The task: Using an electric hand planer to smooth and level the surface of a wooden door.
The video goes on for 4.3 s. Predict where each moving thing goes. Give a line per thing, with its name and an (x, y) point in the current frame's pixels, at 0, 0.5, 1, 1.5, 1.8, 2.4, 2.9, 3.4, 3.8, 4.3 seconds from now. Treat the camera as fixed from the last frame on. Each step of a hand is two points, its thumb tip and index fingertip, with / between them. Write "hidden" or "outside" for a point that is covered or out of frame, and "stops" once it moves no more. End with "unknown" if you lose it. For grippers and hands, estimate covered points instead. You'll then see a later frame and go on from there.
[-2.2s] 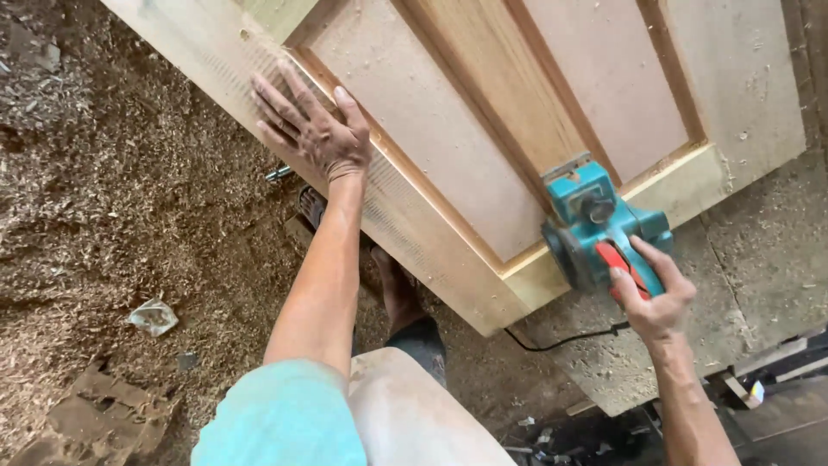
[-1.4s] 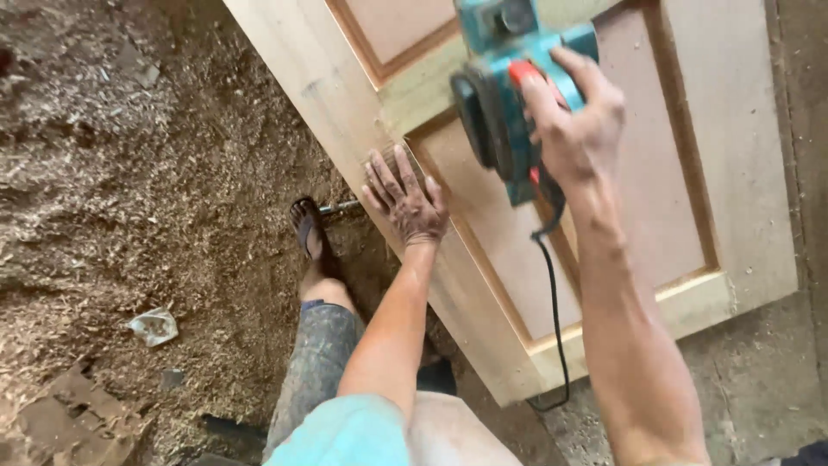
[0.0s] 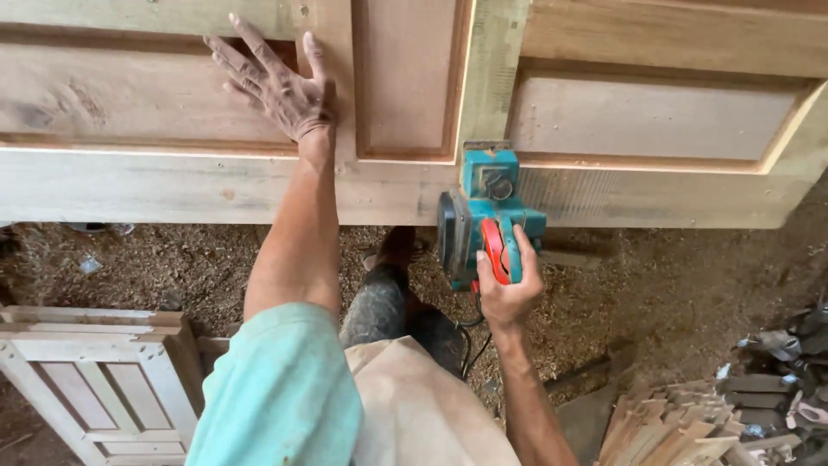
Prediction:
teal electric hand planer: (489, 223) (489, 87) outside (498, 215) (516, 127) outside (448, 186) (322, 214) (301, 63) outside
left hand: (304, 36)/(230, 25) (313, 39)/(235, 22) (322, 49)/(244, 28) (319, 41)/(241, 13) (319, 43)/(242, 17) (320, 40)/(239, 16) (251, 73)/(184, 39) (135, 59)/(54, 45) (134, 58)/(52, 39) (138, 57)/(53, 35)
right hand: (482, 256)/(518, 230) (486, 114)/(531, 81) outside (491, 245)/(520, 228) (505, 158)/(534, 141) outside (449, 200)/(499, 166) (319, 245)/(355, 215) (308, 96)/(344, 57) outside

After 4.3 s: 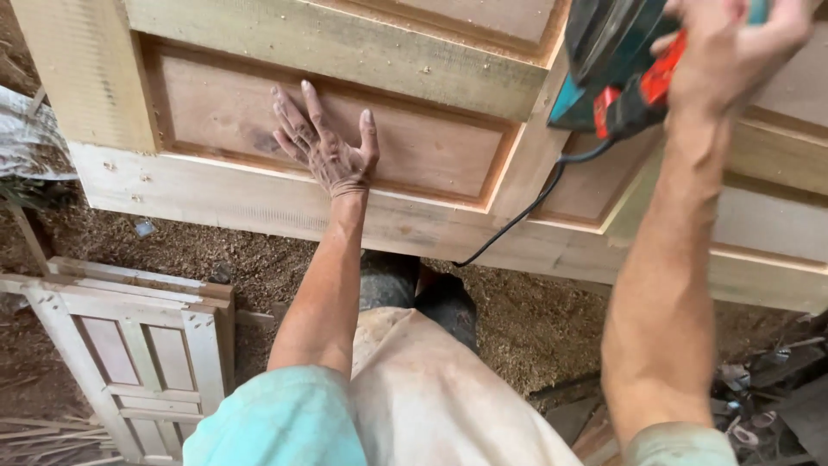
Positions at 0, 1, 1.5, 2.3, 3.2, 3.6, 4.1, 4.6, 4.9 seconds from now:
teal electric hand planer: (627, 45) (615, 135) (506, 265) outside (381, 399) (265, 339) (138, 265) (105, 205) (107, 263)
left hand: (365, 107)/(303, 80) (365, 103)/(302, 80) (362, 102)/(298, 79) (368, 107)/(302, 83) (125, 147)/(94, 158) (130, 231)/(149, 216) (120, 299)/(127, 287) (114, 298)/(124, 287) (108, 299)/(120, 289)
right hand: (701, 1)/(722, 1) (625, 151)/(675, 123) (500, 297)/(530, 280) outside (375, 409)/(415, 381) (255, 365)/(292, 336) (139, 296)/(160, 272) (115, 249)/(132, 218) (110, 297)/(125, 269)

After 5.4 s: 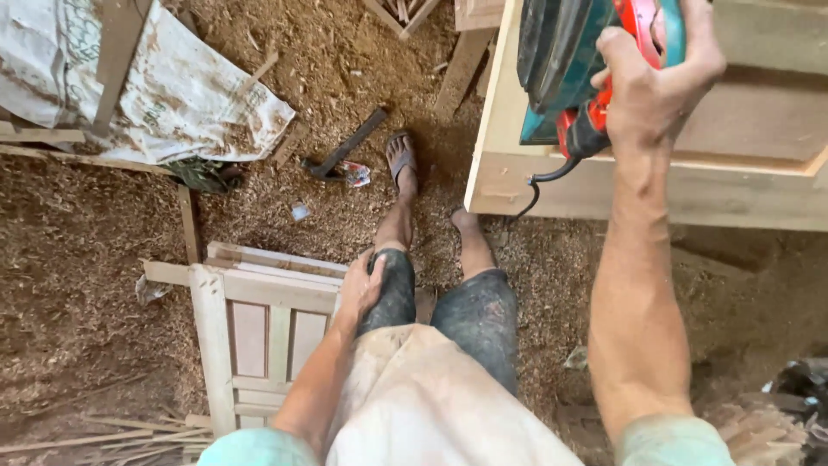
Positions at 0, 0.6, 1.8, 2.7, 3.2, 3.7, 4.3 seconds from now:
teal electric hand planer: (593, 45) (562, 256) (617, 20) (613, 19) (760, 53) (628, 43) outside
left hand: (383, 263)/(375, 255) (406, 192)/(403, 189) (486, 119)/(459, 105) (485, 112)/(455, 100) (483, 115)/(451, 102) (479, 107)/(444, 94) (465, 114)/(449, 118)
right hand: (603, 52)/(645, 1) (564, 286)/(600, 258) (644, 46)/outside (649, 28)/outside (800, 78)/(805, 28) (652, 73)/(643, 12) outside

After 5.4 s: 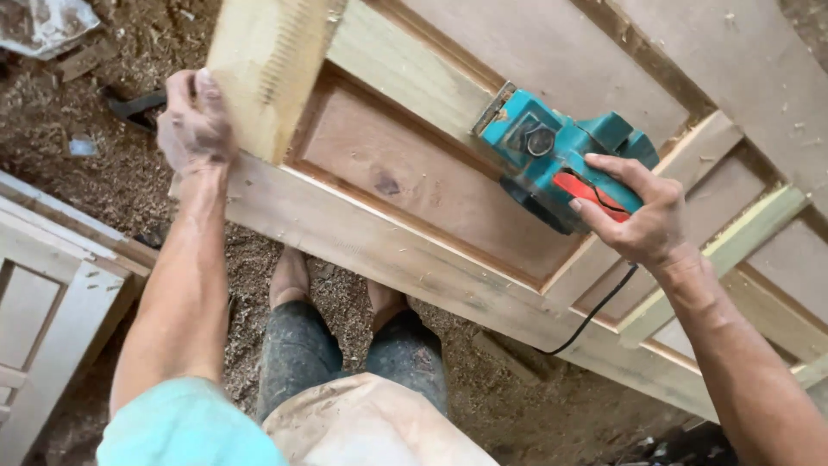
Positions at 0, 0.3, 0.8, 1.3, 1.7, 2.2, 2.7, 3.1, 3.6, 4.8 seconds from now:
teal electric hand planer: (565, 162) (485, 101) (331, 21) (628, 232) (615, 220) (423, 98) (221, 97) (349, 320) (335, 400) (513, 225)
left hand: (203, 76)/(202, 86) (210, 73)/(201, 71) (208, 68)/(192, 59) (205, 72)/(205, 96) (198, 77)/(186, 55) (154, 49)/(183, 49) (142, 96)/(186, 101) (202, 106)/(199, 140) (221, 228)/(239, 213) outside
right hand: (577, 202)/(592, 159) (503, 137)/(513, 89) (332, 30)/outside (651, 268)/(665, 233) (629, 264)/(644, 227) (443, 132)/(447, 89) (220, 162)/(253, 90) (334, 354)/(388, 317) (331, 426)/(381, 407) (526, 234)/(547, 252)

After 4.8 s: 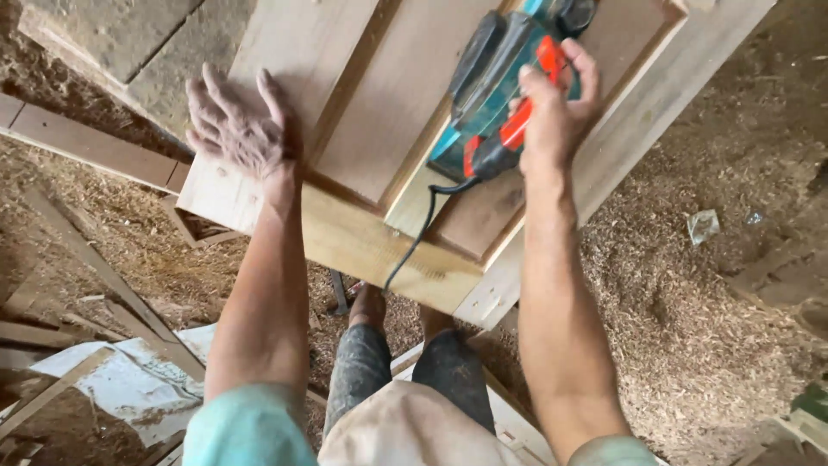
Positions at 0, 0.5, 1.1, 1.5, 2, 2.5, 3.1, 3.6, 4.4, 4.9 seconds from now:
teal electric hand planer: (515, 80) outside (508, 347) (486, 334) (295, 252) (221, 212) (287, 252) (295, 274) (554, 351) (514, 338)
left hand: (260, 67)/(201, 62) (260, 61)/(199, 57) (303, 185)/(247, 153) (400, 361)/(364, 344) (399, 332)/(366, 321) (387, 331)/(356, 320) (388, 326)/(357, 315) (388, 323)/(359, 313) (386, 331)/(361, 317) (390, 333)/(365, 321)
right hand: (530, 70)/(564, 43) outside (516, 386)/(542, 343) (492, 367)/(506, 312) (297, 264)/(287, 215) (239, 229)/(219, 179) (306, 268)/(291, 229) (316, 293)/(304, 244) (561, 387)/(572, 349) (524, 374)/(526, 341)

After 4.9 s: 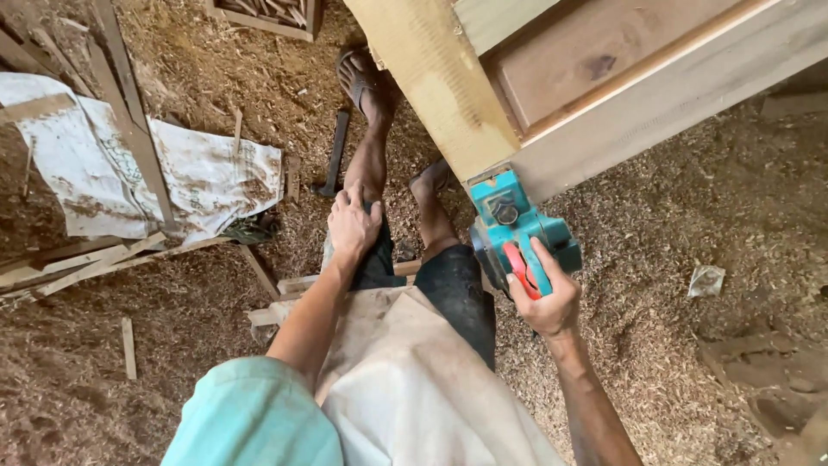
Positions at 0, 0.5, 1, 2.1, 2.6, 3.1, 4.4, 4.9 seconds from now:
teal electric hand planer: (520, 237) (510, 279) (485, 238) (481, 237) (628, 154) (587, 199) (507, 189) (423, 44)
left hand: (379, 204)/(359, 181) (413, 23)/outside outside outside outside (407, 1)/outside (394, 224)/(364, 199) (388, 221)/(361, 196)
right hand: (513, 279)/(533, 243) (503, 314)/(532, 298) (467, 263)/(500, 261) (462, 262)/(494, 261) (642, 175)/(666, 173) (579, 231)/(612, 206) (493, 227)/(514, 196) (392, 94)/(416, 44)

